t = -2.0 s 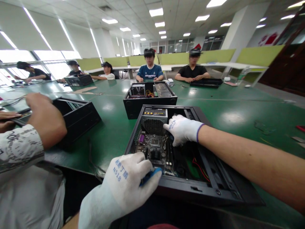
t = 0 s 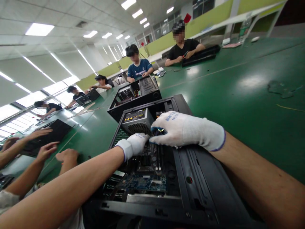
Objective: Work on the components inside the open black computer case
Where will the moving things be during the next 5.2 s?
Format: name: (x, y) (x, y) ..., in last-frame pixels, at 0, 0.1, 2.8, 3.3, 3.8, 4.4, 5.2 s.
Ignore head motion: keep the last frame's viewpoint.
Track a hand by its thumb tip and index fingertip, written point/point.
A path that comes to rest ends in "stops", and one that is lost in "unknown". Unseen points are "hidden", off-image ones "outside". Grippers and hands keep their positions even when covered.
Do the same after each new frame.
black computer case with purple-port motherboard: (160, 162) (160, 162) (156, 155) (140, 160) (92, 157) (65, 157) (68, 146)
large black computer case with blue motherboard: (135, 97) (135, 97) (135, 97) (135, 97) (135, 97) (136, 100) (137, 108)
right hand: (150, 141)/(155, 134) (151, 141)/(156, 133) (164, 126)/(166, 107) (166, 130)/(166, 113) (103, 139)/(117, 127) (126, 113)/(129, 101) (132, 118)/(139, 113)

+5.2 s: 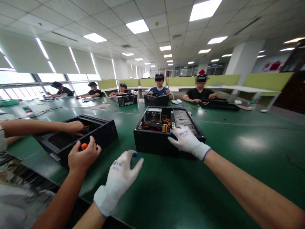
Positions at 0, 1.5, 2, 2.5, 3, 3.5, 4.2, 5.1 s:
large black computer case with blue motherboard: (168, 129) hidden (191, 192) stops
left hand: (141, 158)/(137, 155) (189, 170)/(181, 166) (179, 150)/(172, 145) (175, 155)/(172, 153) (171, 152)/(168, 145) stops

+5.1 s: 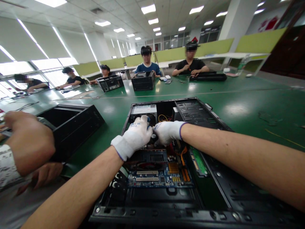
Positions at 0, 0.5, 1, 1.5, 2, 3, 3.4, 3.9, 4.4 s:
left hand: (149, 127)/(146, 120) (149, 127)/(147, 123) (154, 146)/(148, 149) (147, 159)/(148, 160) (147, 159)/(147, 161) (148, 159)/(149, 161) (148, 160)/(151, 161) (148, 160)/(149, 162) (147, 155)/(148, 156)

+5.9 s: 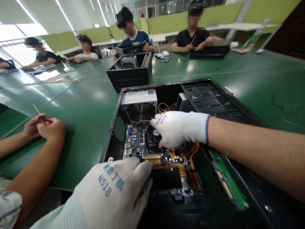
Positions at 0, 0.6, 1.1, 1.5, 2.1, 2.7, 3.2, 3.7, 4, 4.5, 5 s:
black CPU cooler with white sticker: (156, 134) (166, 121) (169, 127) (172, 120) (173, 122) (172, 122) stops
left hand: (147, 176)/(150, 165) (148, 179)/(151, 166) (145, 177)/(151, 168) (147, 177)/(152, 166) (149, 174)/(150, 163) (154, 140)/(153, 132) (158, 145)/(159, 132) stops
right hand: (162, 142)/(158, 133) (172, 131)/(168, 124) (173, 138)/(170, 129) (177, 130)/(175, 123) (173, 133)/(174, 124) (169, 132)/(168, 122) (174, 133)/(172, 124) (174, 133)/(173, 125) (174, 134)/(173, 124) (171, 132)/(172, 125) (177, 133)/(175, 125)

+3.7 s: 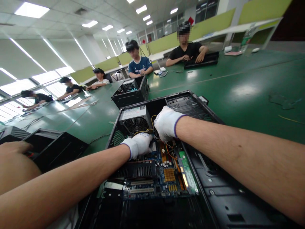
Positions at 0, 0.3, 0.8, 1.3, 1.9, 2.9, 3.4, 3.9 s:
black CPU cooler with white sticker: (161, 132) (159, 132) (159, 133) (159, 133) (158, 133) (155, 135) (157, 135) (159, 134)

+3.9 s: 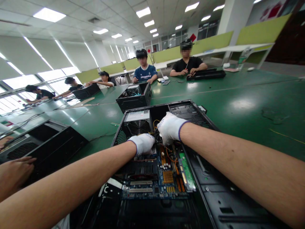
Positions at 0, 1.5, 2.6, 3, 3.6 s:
large black computer case with blue motherboard: (161, 160) (156, 165) (56, 153) (48, 143) (48, 143)
black CPU cooler with white sticker: (161, 137) (146, 142) hidden hidden hidden
left hand: (151, 154)/(151, 147) (139, 213)/(137, 204) unknown
right hand: (163, 142)/(161, 136) (217, 153)/(209, 137) (108, 125)/(116, 122) (116, 118)/(122, 118) (133, 103)/(136, 96)

